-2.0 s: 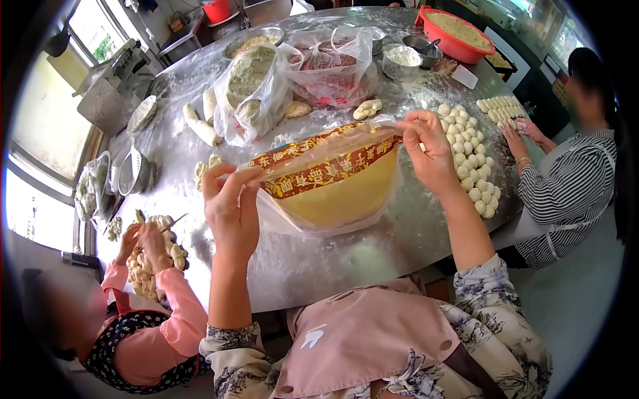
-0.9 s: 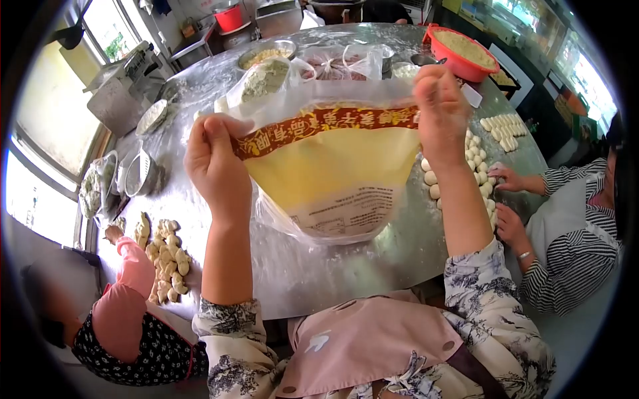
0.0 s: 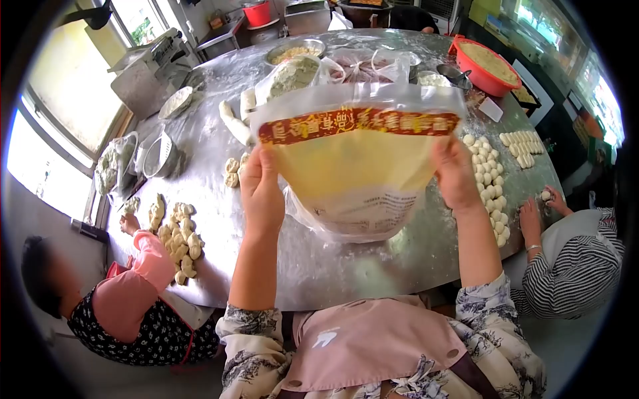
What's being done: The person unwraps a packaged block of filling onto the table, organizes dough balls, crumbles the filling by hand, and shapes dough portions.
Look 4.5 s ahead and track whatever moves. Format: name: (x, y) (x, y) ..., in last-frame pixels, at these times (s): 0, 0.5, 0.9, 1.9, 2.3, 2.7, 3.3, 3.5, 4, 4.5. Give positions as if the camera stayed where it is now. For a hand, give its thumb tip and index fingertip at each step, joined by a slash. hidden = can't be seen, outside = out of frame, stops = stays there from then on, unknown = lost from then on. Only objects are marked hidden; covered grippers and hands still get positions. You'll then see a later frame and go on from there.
yellow printed filling package: (356, 160) (355, 156) (354, 171) (374, 153) (358, 148) (380, 134) (396, 107) (403, 89) (444, 71) (479, 55)
clear plastic bag of golden filling: (347, 227) (347, 227) (347, 227) (355, 205) (358, 208) (361, 206) (354, 200) (347, 189) (350, 180) (352, 181)
left hand: (259, 150)/(275, 137) (292, 159)/(287, 139) (345, 184)/(345, 151) (298, 146)/(307, 137) (288, 146)/(298, 138) (294, 139)/(306, 132) (295, 136)/(307, 132) (292, 136)/(307, 133) (296, 137)/(311, 130) (298, 137)/(314, 131)
right hand: (435, 132)/(423, 133) (412, 140)/(405, 132) (322, 193)/(348, 140) (391, 63)/(388, 65) (352, 45)/(354, 45) (431, 15)/(436, 13) outside outside outside unknown

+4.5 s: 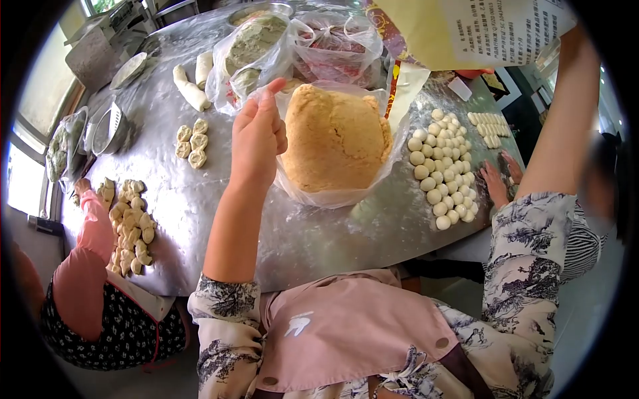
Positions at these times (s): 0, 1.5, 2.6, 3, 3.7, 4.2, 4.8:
yellow printed filling package: (469, 32) outside (357, 11) stops
clear plastic bag of golden filling: (334, 142) (327, 144) (330, 144) (339, 140) (322, 133) (321, 125) (317, 133)
left hand: (268, 89)/(284, 85) (272, 111)/(270, 109) (282, 121)/(285, 108) (245, 104)/(260, 109) (270, 92)/(274, 96) (254, 81)/(261, 87) (251, 74)/(246, 86)

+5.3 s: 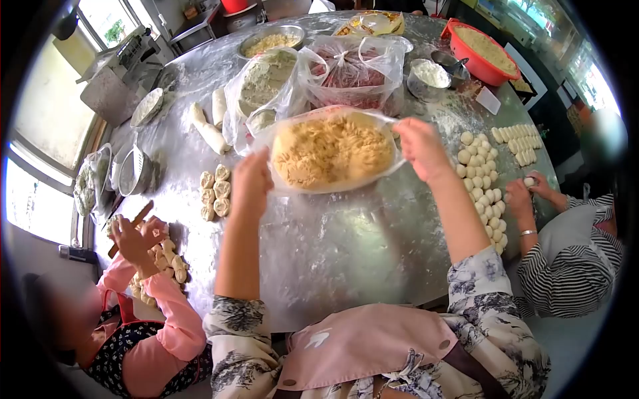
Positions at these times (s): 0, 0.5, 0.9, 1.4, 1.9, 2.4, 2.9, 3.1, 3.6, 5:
bunch of white dough balls: (493, 231) (493, 231) (493, 231) (493, 231) (493, 231) (493, 231) (491, 228) (493, 228) (490, 230) (481, 210)
left hand: (262, 147)/(260, 161) (275, 174)/(264, 167) (368, 258)/(358, 237) (385, 263)/(380, 244) (384, 270)/(382, 258) (435, 258)/(434, 215) (455, 235)/(454, 182) (455, 230)/(454, 179) (449, 232)/(459, 185) (445, 219)/(459, 196)
right hand: (399, 125)/(402, 132) (401, 153)/(404, 146) (445, 263)/(458, 254) (416, 259)/(419, 259) (418, 259)/(423, 254) (469, 272)/(506, 259) (464, 258)/(501, 244) (469, 254)/(503, 245) (466, 258)/(494, 245) (457, 237)/(477, 221)

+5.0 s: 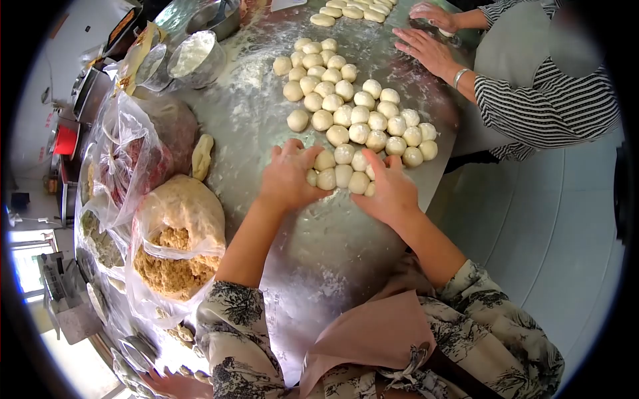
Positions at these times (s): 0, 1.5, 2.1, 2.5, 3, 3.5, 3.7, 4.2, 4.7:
bunch of white dough balls: (341, 173) (302, 191) (298, 194) (306, 190) (323, 187) (339, 189) (335, 185) (333, 177) (311, 135)
left hand: (326, 193)/(319, 150) (318, 211)/(281, 164) (317, 210)/(288, 168) (319, 210)/(286, 166) (321, 209)/(287, 167) (321, 215)/(293, 166) (322, 217)/(300, 167) (321, 203)/(310, 164) (304, 163)/(285, 132)
right hand: (358, 198)/(368, 154) (207, 81)/(233, 51) (181, 102)/(206, 83) (214, 63)/(229, 59) (209, 117)/(220, 95) (368, 236)/(386, 177) (357, 220)/(365, 160) (357, 204)/(346, 150) (341, 147)/(316, 113)

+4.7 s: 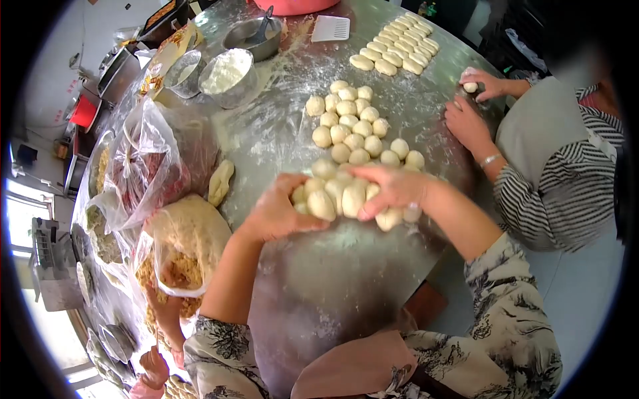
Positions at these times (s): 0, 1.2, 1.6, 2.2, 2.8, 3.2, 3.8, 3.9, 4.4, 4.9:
bunch of white dough balls: (335, 194) (300, 77) stops
bunch of white dough balls: (399, 170) (399, 170) (405, 197) (391, 209) (387, 206) (388, 207) (390, 223) (395, 222) (409, 219) (428, 146)
left hand: (325, 222)/(310, 183) (359, 217)/(333, 179) (384, 231)/(367, 179) (377, 223)/(373, 175) (366, 227)/(366, 173) (371, 228)/(368, 178) (382, 249)/(373, 194) (389, 246)/(378, 192) (402, 241)/(402, 191) (419, 145)/(434, 117)
right hand: (363, 215)/(344, 170) (435, 201)/(436, 157) (422, 230)/(431, 174) (394, 240)/(410, 189) (398, 245)/(404, 186) (398, 241)/(398, 189) (403, 257)/(403, 204) (407, 256)/(408, 202) (421, 252)/(421, 203) (423, 177)/(445, 141)

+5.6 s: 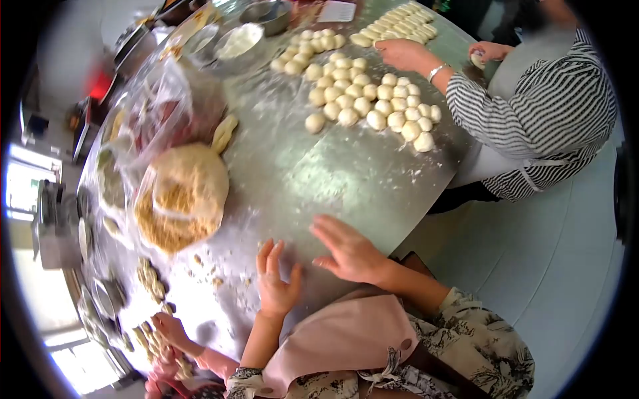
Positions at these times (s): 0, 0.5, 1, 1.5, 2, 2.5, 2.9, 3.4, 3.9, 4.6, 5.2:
small pile of filling crumbs: (215, 277) (215, 277) (215, 277) (213, 272) (232, 277) (229, 299) (235, 293) (235, 288) (235, 288) (235, 288) hidden
left hand: (295, 265)/(281, 242) (251, 313)/(232, 304) (252, 307)/(223, 300) (206, 278)/(185, 286) (228, 322)/(203, 323) (229, 313)/(204, 308) (205, 311)/(206, 288) (215, 302)/(227, 271) (220, 274)/(207, 259) (209, 286)/(225, 301) (208, 288)/(214, 305)
right hand: (319, 260)/(319, 228) (331, 213)/(335, 184) (276, 282)/(264, 251) (269, 248)/(272, 216) (242, 266)/(235, 239) (217, 307)/(209, 288) (240, 263)/(237, 253) (207, 269)/(215, 249) (211, 280)/(206, 270) (225, 286)/(229, 281) (229, 305)/(229, 298)

